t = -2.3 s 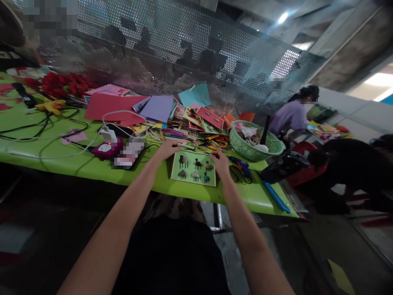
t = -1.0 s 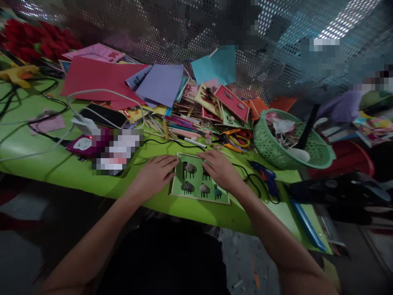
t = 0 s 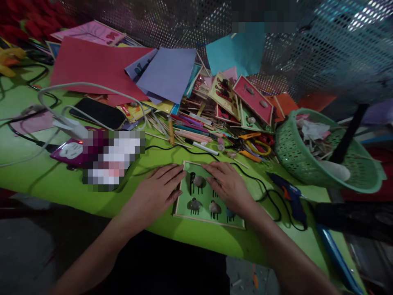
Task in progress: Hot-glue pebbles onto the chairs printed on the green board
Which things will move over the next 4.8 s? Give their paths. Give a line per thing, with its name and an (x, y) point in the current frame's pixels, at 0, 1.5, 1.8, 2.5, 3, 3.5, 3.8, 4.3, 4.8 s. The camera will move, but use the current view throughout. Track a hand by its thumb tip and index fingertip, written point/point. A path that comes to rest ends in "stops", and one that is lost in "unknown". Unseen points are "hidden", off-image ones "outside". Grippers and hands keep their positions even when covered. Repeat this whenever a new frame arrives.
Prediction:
green board with pebble figures: (208, 195) (208, 192) (208, 192) (209, 195) (206, 201) (201, 201) (190, 202) (188, 202) (192, 198)
thin wooden stick: (204, 166) (208, 167) (208, 167) (210, 166) (218, 173) (220, 187) (215, 200) (211, 203) (214, 206)
left hand: (181, 189)/(189, 173) (182, 192)/(188, 177) (182, 193)/(189, 173) (182, 215)/(191, 189) (175, 200)/(180, 179) (171, 182)/(179, 167) (171, 175)/(177, 161) (174, 179)/(179, 166) (179, 177)/(183, 162)
right hand: (208, 176)/(200, 165) (216, 176)/(211, 166) (234, 175)/(228, 168) (238, 181)/(233, 175) (238, 199)/(236, 193) (232, 218)/(232, 214) (224, 236)/(220, 228) (226, 229)/(219, 223) (240, 213)/(236, 209)

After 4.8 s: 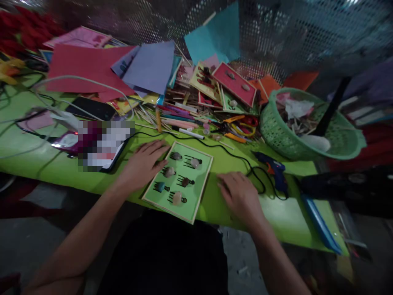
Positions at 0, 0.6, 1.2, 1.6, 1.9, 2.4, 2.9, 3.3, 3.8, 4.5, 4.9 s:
green board with pebble figures: (180, 180) (181, 185) (182, 177) (182, 171) stops
thin wooden stick: (203, 188) (201, 195) (186, 198) (179, 191) (182, 192) (183, 192) (186, 191) (186, 191) (185, 190) (186, 191) (182, 192)
left hand: (166, 161)/(170, 149) (169, 161)/(177, 152) (184, 151)/(195, 151) (190, 146)/(198, 143) (166, 170)/(172, 160) (173, 191)/(176, 188) (179, 191)/(178, 191) (179, 191)/(176, 192) (177, 189)/(175, 190) (179, 191)/(175, 192) (154, 186)/(164, 181)
right hand: (221, 188)/(219, 186) (213, 206)/(211, 208) (214, 207)/(211, 207) (215, 207)/(211, 206) (222, 207)/(218, 206) (215, 195)/(213, 197) (217, 193)/(215, 195) (222, 192)/(219, 189) (278, 176)/(284, 170) (220, 196)/(217, 188) (206, 196)/(203, 194)

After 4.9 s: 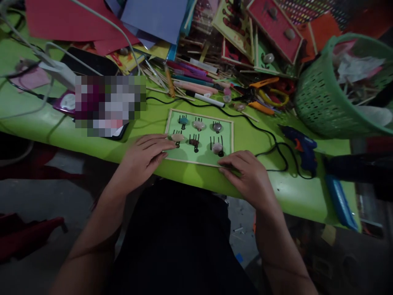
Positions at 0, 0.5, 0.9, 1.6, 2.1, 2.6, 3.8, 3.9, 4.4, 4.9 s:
green board with pebble figures: (199, 138) (199, 138) (199, 138) (199, 138) (199, 138) (199, 138) (201, 149) (200, 152) (210, 161) (205, 165)
thin wooden stick: (195, 162) (196, 163) (198, 162) (206, 167) (214, 193) (232, 189) (232, 102) stops
left hand: (167, 154)/(177, 149) (168, 158)/(174, 157) (169, 158)/(173, 159) (154, 158)/(166, 155) (153, 157)/(167, 156) (156, 158)/(166, 155) (171, 153)/(175, 148) (175, 166)/(176, 164) (195, 135)/(203, 128) (183, 150)/(187, 141)
right hand: (223, 167)/(220, 165) (219, 166)/(220, 168) (224, 165)/(223, 167) (207, 173)/(199, 167) (215, 201)/(202, 193) (251, 186)/(236, 191) (247, 150)/(240, 142) (242, 158)/(236, 150) (231, 155)/(224, 148) (223, 132)/(220, 134)

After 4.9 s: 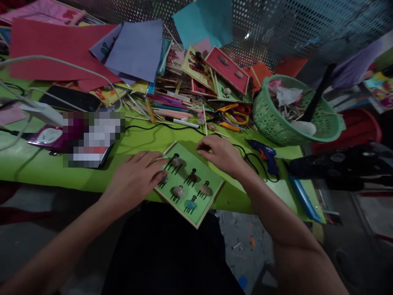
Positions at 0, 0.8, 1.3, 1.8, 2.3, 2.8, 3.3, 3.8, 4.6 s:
left hand: (165, 172)/(169, 162) (182, 178)/(185, 162) stops
right hand: (200, 151)/(198, 153) (193, 149)/(192, 151) stops

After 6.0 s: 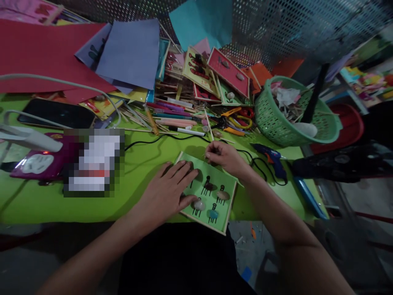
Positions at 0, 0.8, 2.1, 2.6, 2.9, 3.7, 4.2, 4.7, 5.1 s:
right hand: (205, 156)/(208, 155) (201, 157)/(197, 159) (201, 159)/(198, 160) (197, 154)/(198, 154) (196, 152)/(197, 153) (196, 157)/(196, 159) (194, 151)/(195, 153) (200, 142)/(200, 144) (211, 152)/(209, 151)

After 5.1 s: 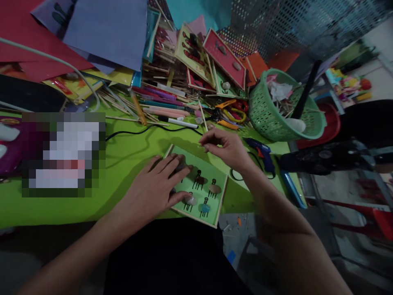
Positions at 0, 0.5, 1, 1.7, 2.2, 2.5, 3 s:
right hand: (204, 146)/(201, 144) (198, 157)/(195, 160) (198, 157)/(195, 158) (198, 156)/(196, 159) (198, 156)/(198, 158) (198, 158)/(196, 160) (199, 154)/(198, 156)

